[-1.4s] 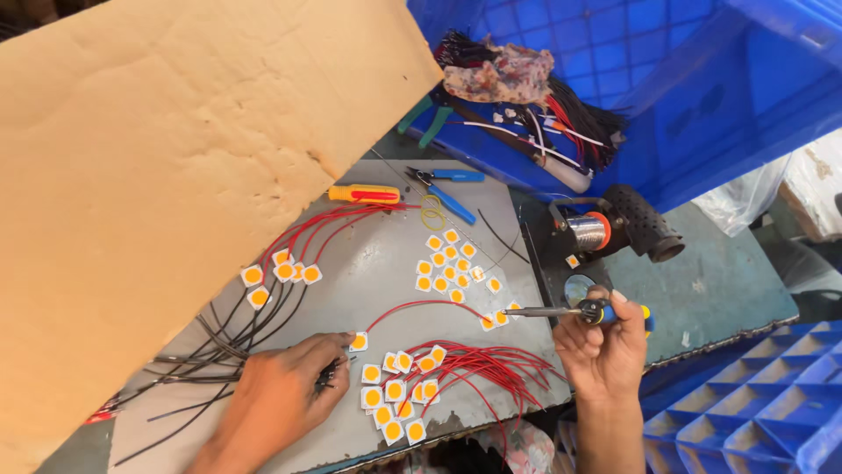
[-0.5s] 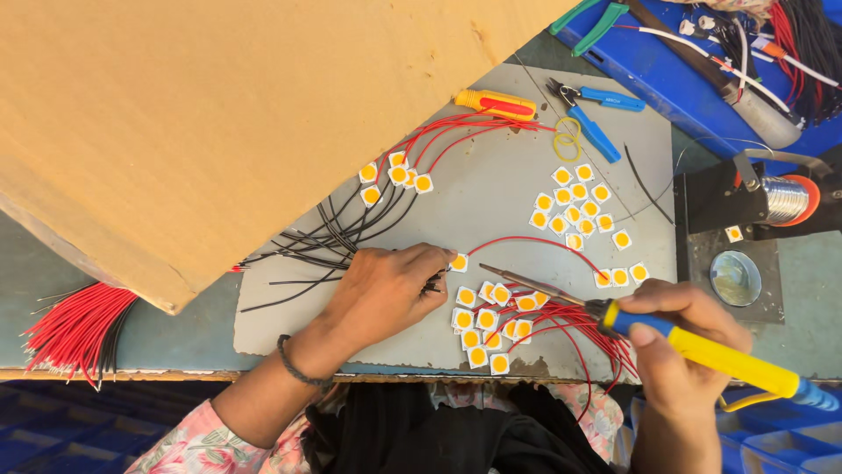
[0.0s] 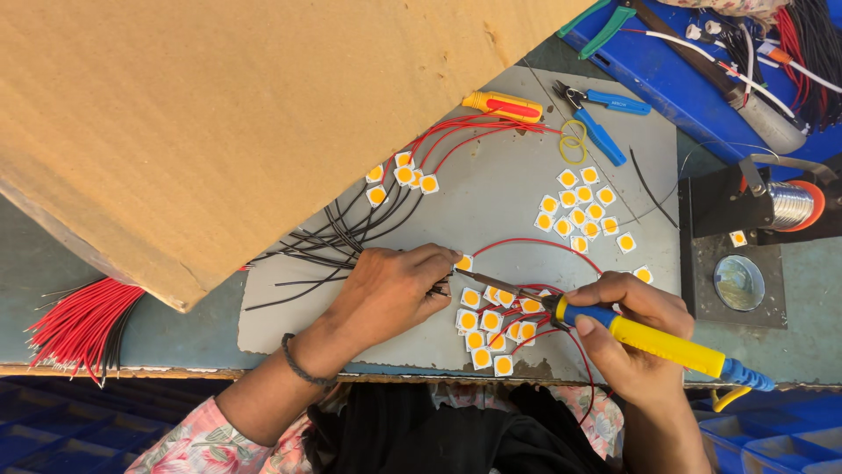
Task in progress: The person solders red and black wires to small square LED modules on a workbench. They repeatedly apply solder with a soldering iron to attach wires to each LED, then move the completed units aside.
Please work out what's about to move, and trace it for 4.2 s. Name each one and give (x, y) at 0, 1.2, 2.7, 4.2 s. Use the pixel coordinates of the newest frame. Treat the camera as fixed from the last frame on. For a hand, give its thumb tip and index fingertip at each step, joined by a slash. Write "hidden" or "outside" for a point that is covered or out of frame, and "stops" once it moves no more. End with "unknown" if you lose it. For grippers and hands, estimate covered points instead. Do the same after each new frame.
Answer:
yellow and blue soldering iron: (595, 317) (588, 321) (577, 316) (604, 280)
right hand: (581, 317)/(581, 299) (569, 326)/(563, 303) (559, 321)/(551, 298) (601, 280)/(588, 262)

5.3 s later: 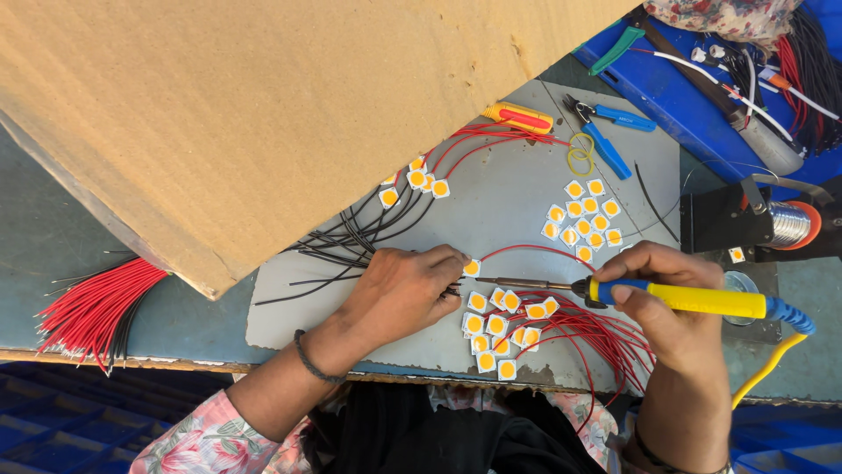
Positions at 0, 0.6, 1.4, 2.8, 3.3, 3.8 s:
yellow and blue soldering iron: (626, 292) (672, 324) (651, 350) (619, 381) (604, 390) (627, 381)
bunch of short black wires: (450, 290) (435, 261) (434, 314) (450, 331) stops
square LED module with red lead: (471, 267) (477, 245) stops
left hand: (451, 294)/(459, 268) (446, 265)/(446, 254) (451, 316)/(449, 306) (450, 328)/(466, 313) stops
right hand: (624, 294)/(609, 276) (693, 360)/(682, 306) (665, 391)/(661, 335) (612, 379)/(612, 362) (594, 385)/(596, 370) (618, 377)/(622, 359)

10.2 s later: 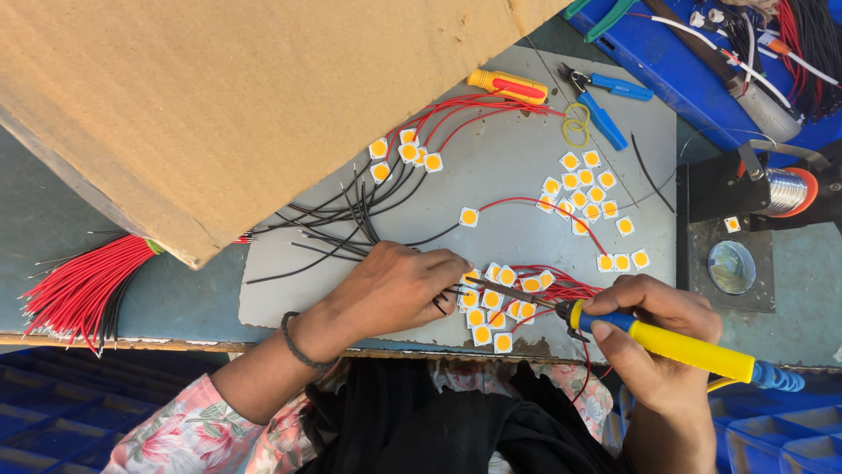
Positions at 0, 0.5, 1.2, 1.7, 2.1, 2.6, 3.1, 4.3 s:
yellow and blue soldering iron: (613, 324) (624, 317) (617, 318) (630, 321) (630, 322) (603, 315) (597, 315) (604, 315)
left hand: (444, 288)/(458, 270) (442, 281)/(437, 270) (442, 281)/(440, 271) (448, 283)/(443, 275) (443, 283)/(463, 264) (439, 281)/(455, 267) (445, 283)/(462, 264) (448, 286)/(464, 263)
right hand: (600, 328)/(599, 306) (617, 318)/(616, 301) (606, 321)/(604, 300) (622, 322)/(620, 299) (623, 324)/(619, 303) (594, 317)/(589, 301) stops

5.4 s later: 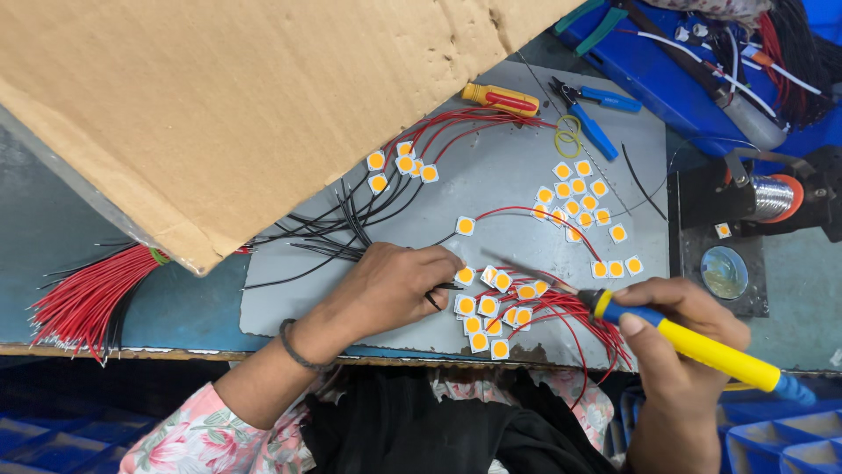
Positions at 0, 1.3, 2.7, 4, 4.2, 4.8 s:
yellow and blue soldering iron: (634, 317) (522, 259) (514, 252) (496, 235) (498, 234) (638, 300)
bunch of short black wires: (434, 291) (419, 286) (425, 276) (405, 280) (406, 281) (414, 286)
square LED module with red lead: (464, 275) (445, 228) stops
square LED module with red lead: (489, 275) (465, 273) (463, 254) (438, 267) (438, 266) (448, 271)
left hand: (441, 292)/(450, 273) (429, 294)/(423, 280) (436, 278)/(439, 258) (411, 279)/(423, 263) (413, 280)/(430, 259) (421, 284)/(442, 264)
right hand: (629, 315)/(630, 301) (476, 299)/(496, 268) (491, 288)/(493, 266) (450, 279)/(473, 244) (451, 276)/(475, 240) (644, 335)/(660, 282)

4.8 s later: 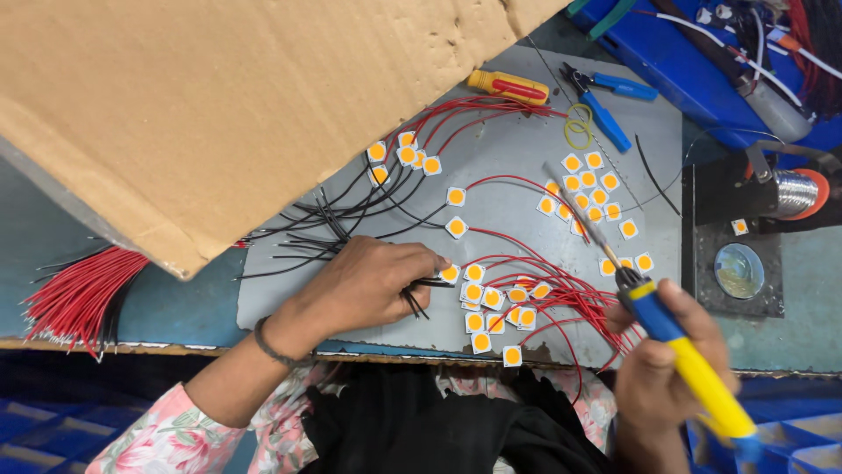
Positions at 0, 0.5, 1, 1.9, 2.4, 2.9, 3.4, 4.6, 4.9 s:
yellow and blue soldering iron: (650, 311) (595, 336) (565, 336) (570, 335) (555, 331) (584, 330) (566, 327) (584, 314) (587, 314)
left hand: (420, 288)/(442, 268) (423, 289)/(436, 273) (416, 289)/(432, 273) (415, 293)/(434, 275) (415, 294)/(433, 278) (414, 294)/(416, 280) stops
right hand: (656, 350)/(673, 291) (579, 332)/(586, 317) (544, 331)/(552, 318) (549, 332)/(550, 315) (535, 331)/(538, 315) (560, 325)/(564, 306) (549, 323)/(545, 310) (574, 311)/(571, 296) (575, 312)/(574, 295)

